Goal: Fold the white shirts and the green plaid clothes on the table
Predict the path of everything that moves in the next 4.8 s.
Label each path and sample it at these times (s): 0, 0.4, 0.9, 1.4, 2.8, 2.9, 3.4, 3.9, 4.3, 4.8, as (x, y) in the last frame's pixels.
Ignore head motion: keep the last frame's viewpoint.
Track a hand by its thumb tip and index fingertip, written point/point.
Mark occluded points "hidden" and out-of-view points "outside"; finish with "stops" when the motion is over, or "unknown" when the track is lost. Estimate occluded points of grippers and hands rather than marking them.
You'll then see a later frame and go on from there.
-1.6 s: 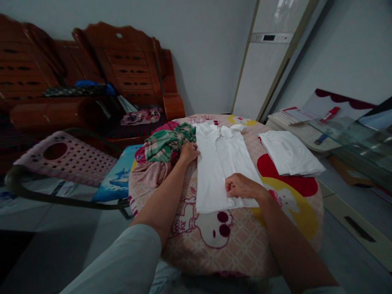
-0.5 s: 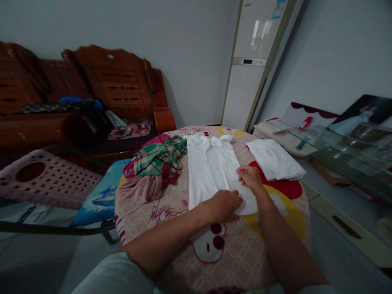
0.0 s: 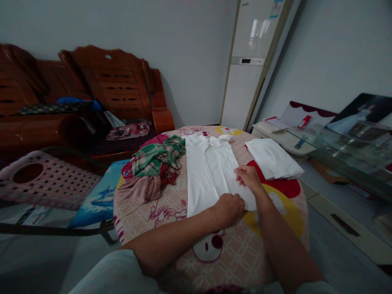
white collared shirt: (214, 171) (212, 168) (213, 168) (214, 163) (210, 157) (211, 157) (215, 162) (220, 179) (221, 185) (219, 186)
left hand: (240, 210)/(238, 208) (229, 195)/(225, 194) (218, 210)/(217, 202) (203, 173)/(209, 170) (208, 175)/(212, 171) (208, 173)/(211, 168) (209, 184)/(216, 183) (219, 212)/(225, 209) (207, 166)/(210, 166) (203, 164)/(205, 164)
right hand: (233, 170)/(235, 174) (237, 194)/(232, 188) (245, 191)/(240, 189) (239, 168)/(238, 166) (233, 174)/(226, 171) (233, 173)/(226, 170) (241, 181)/(237, 185) (237, 192)/(240, 198) (232, 184)/(236, 189) (221, 157)/(216, 156)

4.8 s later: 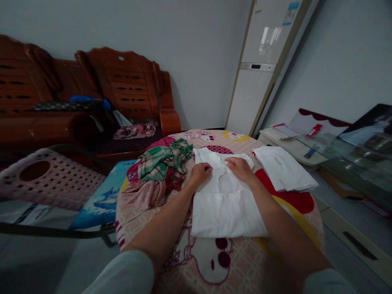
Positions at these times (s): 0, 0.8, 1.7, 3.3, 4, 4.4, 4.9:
left hand: (209, 169)/(211, 169) (210, 169)/(212, 170) (206, 168)/(207, 162) (220, 178)/(225, 178) (223, 178)/(227, 176) (224, 167)/(226, 161) (229, 168)/(231, 165)
right hand: (229, 164)/(224, 162) (213, 157)/(214, 154) (229, 157)/(227, 155) (250, 168)/(247, 165) (246, 167)/(242, 166) (234, 174)/(233, 178) (256, 167)/(255, 162)

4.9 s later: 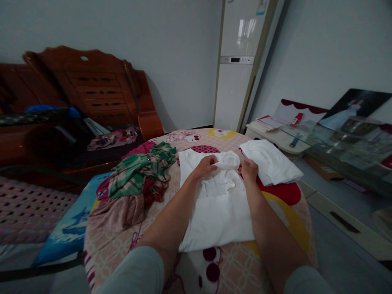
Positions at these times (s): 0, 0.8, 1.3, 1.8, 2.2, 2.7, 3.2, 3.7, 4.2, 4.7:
left hand: (216, 168)/(218, 165) (216, 165)/(213, 164) (208, 162)/(209, 166) (205, 165)/(206, 164) (205, 166)/(206, 164) (202, 166)/(204, 164) (202, 166)/(204, 163) (199, 159)/(200, 157) (200, 161)/(201, 159) (200, 168)/(201, 163)
right hand: (243, 164)/(242, 159) (234, 142)/(231, 142) (236, 150)/(229, 147) unknown

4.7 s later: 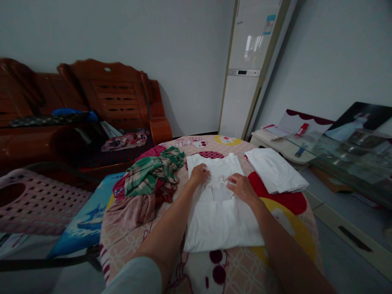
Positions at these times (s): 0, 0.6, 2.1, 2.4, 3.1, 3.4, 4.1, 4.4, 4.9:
left hand: (207, 172)/(208, 168) (211, 167)/(211, 165) (210, 167)/(211, 162) (210, 170)/(209, 158) (211, 169)/(214, 164) (209, 168)/(213, 163) (214, 174)/(217, 170) (221, 177)/(224, 176) (220, 185)/(221, 185)
right hand: (228, 185)/(226, 183) (226, 184)/(227, 187) (228, 181)/(226, 182) (221, 188)/(218, 188) (222, 186)/(219, 187) (224, 185)/(220, 187) (229, 180)/(224, 178) (236, 183)/(231, 182) (233, 184)/(229, 183)

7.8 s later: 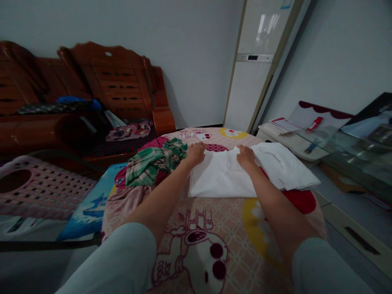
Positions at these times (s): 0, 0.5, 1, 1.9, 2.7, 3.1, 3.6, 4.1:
left hand: (202, 154)/(206, 147) (191, 175)/(192, 172) unknown
right hand: (242, 154)/(238, 148) (254, 179)/(252, 180) (252, 186)/(252, 181) (254, 187)/(254, 186) (256, 190)/(254, 187) (256, 190)/(254, 187) (255, 189)/(254, 187) (251, 173)/(251, 178)

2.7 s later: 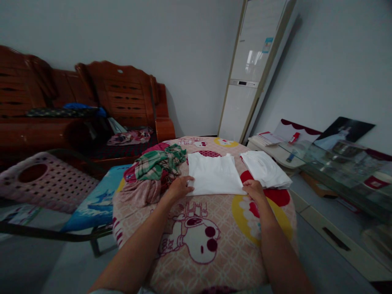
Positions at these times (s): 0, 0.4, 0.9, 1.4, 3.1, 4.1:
right hand: (243, 188)/(242, 186) (243, 188)/(242, 186) (243, 188)/(242, 186) (239, 175)/(239, 179) (228, 158)/(231, 156) (242, 172)/(239, 176)

